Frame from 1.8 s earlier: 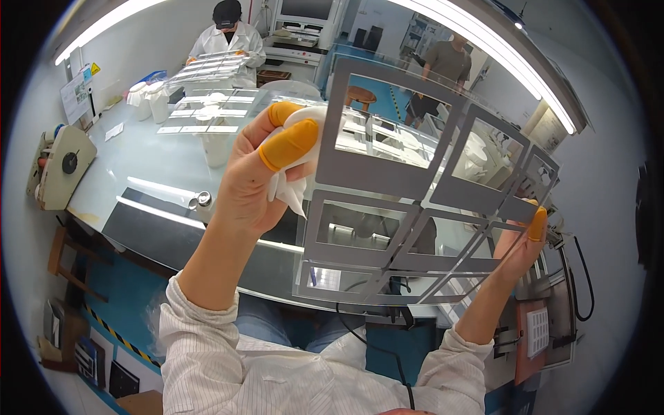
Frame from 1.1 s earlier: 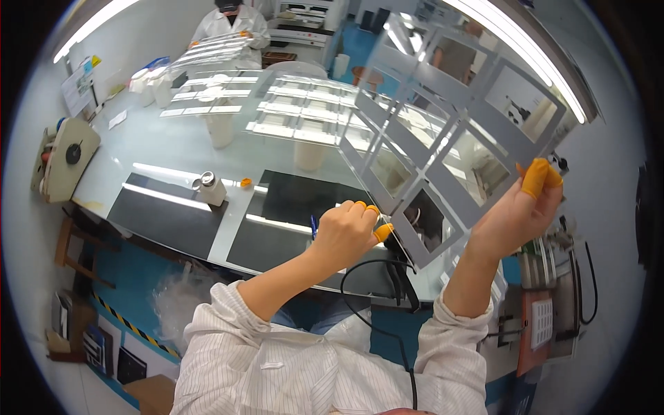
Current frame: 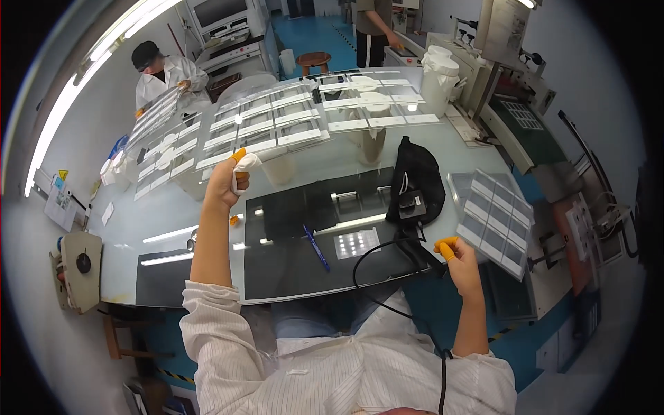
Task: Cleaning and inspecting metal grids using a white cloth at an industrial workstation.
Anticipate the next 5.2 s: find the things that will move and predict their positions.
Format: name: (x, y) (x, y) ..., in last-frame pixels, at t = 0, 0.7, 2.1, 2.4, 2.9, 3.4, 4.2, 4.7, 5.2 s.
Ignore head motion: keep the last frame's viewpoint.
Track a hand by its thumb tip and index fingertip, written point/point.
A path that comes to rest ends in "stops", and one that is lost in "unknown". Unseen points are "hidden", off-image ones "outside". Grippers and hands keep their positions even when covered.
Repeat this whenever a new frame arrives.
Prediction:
clear sheet with grey printed grid: (496, 221) (496, 221) (498, 221) (496, 217) (447, 234) (433, 204) (265, 293) (266, 297) (280, 297)
white cloth: (246, 168) (244, 187) (201, 240) stops
left hand: (239, 157)/(245, 157) (240, 168)/(247, 176) (231, 251)/(223, 239) (319, 246)/(327, 233) (428, 252)/(430, 232) (352, 244)/(352, 211) (233, 220)/(222, 207) (250, 231)/(235, 225) (266, 231)/(252, 222)
right hand: (444, 248)/(438, 245) (466, 238)/(482, 229) (475, 225)/(480, 225) (537, 212)/(541, 213) (423, 292)/(434, 285) (508, 238)/(506, 223) (353, 289)/(338, 263) (354, 304)/(348, 289) (359, 303)/(350, 282)

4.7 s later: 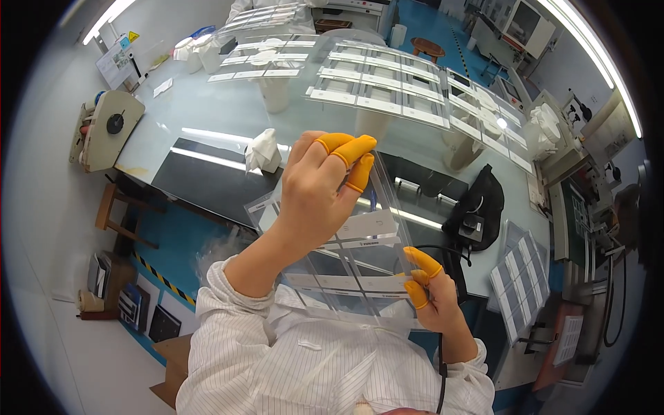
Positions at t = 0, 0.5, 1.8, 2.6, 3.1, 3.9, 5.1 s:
clear sheet with grey printed grid: (337, 244) (349, 249) (352, 251) (356, 252) (357, 260) (408, 132) (421, 149)
clear protective film: hidden hidden hidden (387, 185) (381, 221) (237, 317) hidden
left hand: (364, 168)/(355, 154) (375, 178)/(370, 161) (385, 189)/(372, 187) (380, 196)/(380, 191) (379, 252)/(377, 241) (241, 339)/(238, 340) (268, 276)/(270, 273)
right hand: (406, 289)/(412, 274) (408, 291)/(415, 267) (408, 296)/(414, 270) (420, 273)/(419, 250) (410, 235)/(408, 222) (552, 126)/(540, 113) (566, 142)/(550, 126)

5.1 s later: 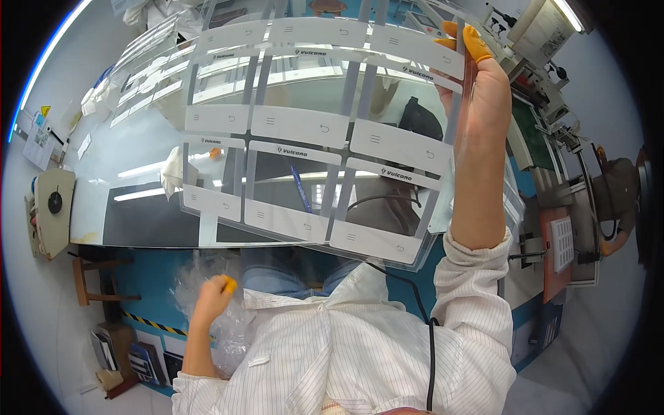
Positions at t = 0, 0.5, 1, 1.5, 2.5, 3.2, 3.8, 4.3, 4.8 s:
clear sheet with grey printed grid: (309, 109) (320, 143) (275, 116) (347, 73) (279, 176) (313, 81) hidden hidden outside
clear protective film: hidden hidden hidden hidden (288, 16) (301, 143) hidden hidden (219, 305)
left hand: (228, 289)/(229, 285) (185, 207)/(214, 193) (221, 223)/(229, 206) (346, 235)/(316, 242) (277, 12)/outside (279, 201)/(269, 212) (205, 281)/(204, 293) (228, 276)/(223, 283) (243, 325)/(240, 325)
right hand: (480, 40)/(453, 29) (464, 59)/(441, 53) (403, 42)/(407, 14) (317, 69)/(345, 50) (433, 157)/(461, 148) (494, 28)/(486, 11) unknown

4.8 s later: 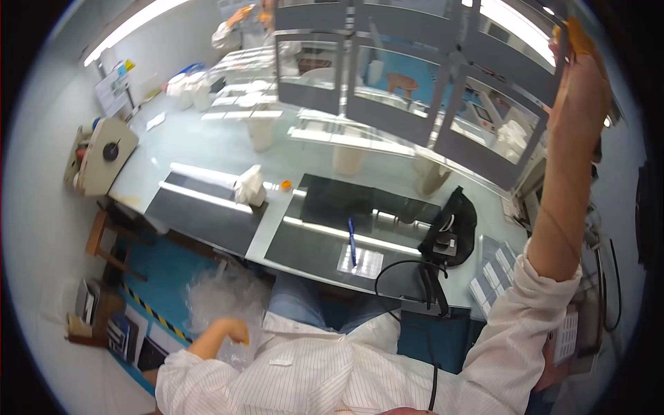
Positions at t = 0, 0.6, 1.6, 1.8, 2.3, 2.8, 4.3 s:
clear sheet with grey printed grid: (405, 26) (398, 51) (404, 28) (420, 8) outside (373, 1) (381, 2)
white cloth: (249, 186) (252, 186) (243, 181) (244, 182) (377, 166) (397, 176) (428, 208)
left hand: (249, 342)/(245, 341) (251, 165)/(247, 163) (244, 190)/(244, 186) (244, 191)/(246, 186) (377, 191)/(389, 147) (418, 185)/(423, 151) (436, 215)/(440, 188)
right hand: (578, 41)/(567, 27) (558, 48)/(549, 25) (574, 43)/(563, 34) unknown

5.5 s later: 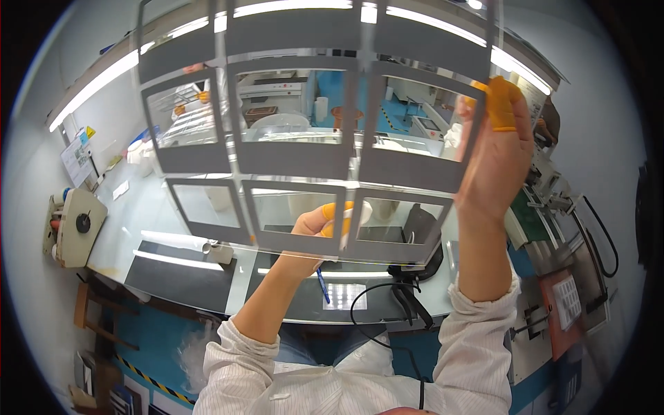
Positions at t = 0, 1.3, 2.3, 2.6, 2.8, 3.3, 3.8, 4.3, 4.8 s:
clear sheet with grey printed grid: (296, 130) (394, 67) (412, 83) (458, 98) (467, 95) (447, 110) (474, 108) (473, 111) (483, 107)
white cloth: (355, 215) (326, 128) (350, 237) (326, 228) (286, 223) (271, 202) (270, 178) (249, 178) (287, 174)
left hand: (341, 228)/(352, 205) (311, 211)/(323, 136) (361, 253)/(365, 230) (323, 228)/(332, 220) (270, 190)/(305, 193) (249, 184)/(271, 164) (256, 190)/(275, 147) (263, 185)/(259, 146) (231, 152)/(293, 134)
right hand: (496, 95)/(489, 79) (529, 76)/(514, 73) (551, 89)/(535, 87) (549, 108)/(539, 108) (549, 110)/(539, 109) (547, 115)/(534, 113) (555, 120)/(541, 116) (554, 118)/(540, 116) (557, 115)/(543, 115)

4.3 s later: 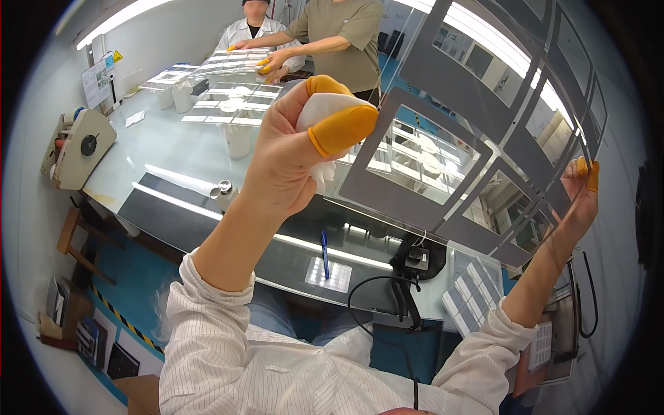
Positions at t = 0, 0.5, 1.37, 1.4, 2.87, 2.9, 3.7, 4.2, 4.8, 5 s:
clear sheet with grey printed grid: (524, 135) (534, 135) (533, 120) (534, 121) (496, 179) (495, 178) (485, 180) (481, 179) (448, 161) (433, 170)
white cloth: (327, 119) (361, 130) (363, 90) (363, 90) (402, 123) (409, 126) (350, 97) (340, 99) (299, 77) (287, 78)
left hand: (345, 132)/(345, 90) (307, 86)/(377, 91) (328, 96)/(361, 66) (329, 96)/(362, 67) (298, 87)/(388, 113) (307, 83)/(400, 115) (332, 101)/(356, 85) (326, 117)/(346, 84) (291, 97)/(312, 105) (283, 109)/(302, 118)
right hand: (592, 170)/(582, 164) (595, 168)/(585, 164) (595, 166)/(583, 162) (595, 167)/(583, 162) (583, 199)/(580, 191) (582, 198)/(577, 190) (571, 193)/(564, 185) (573, 200)/(568, 189) (570, 196)/(567, 181) (557, 208)/(559, 189)

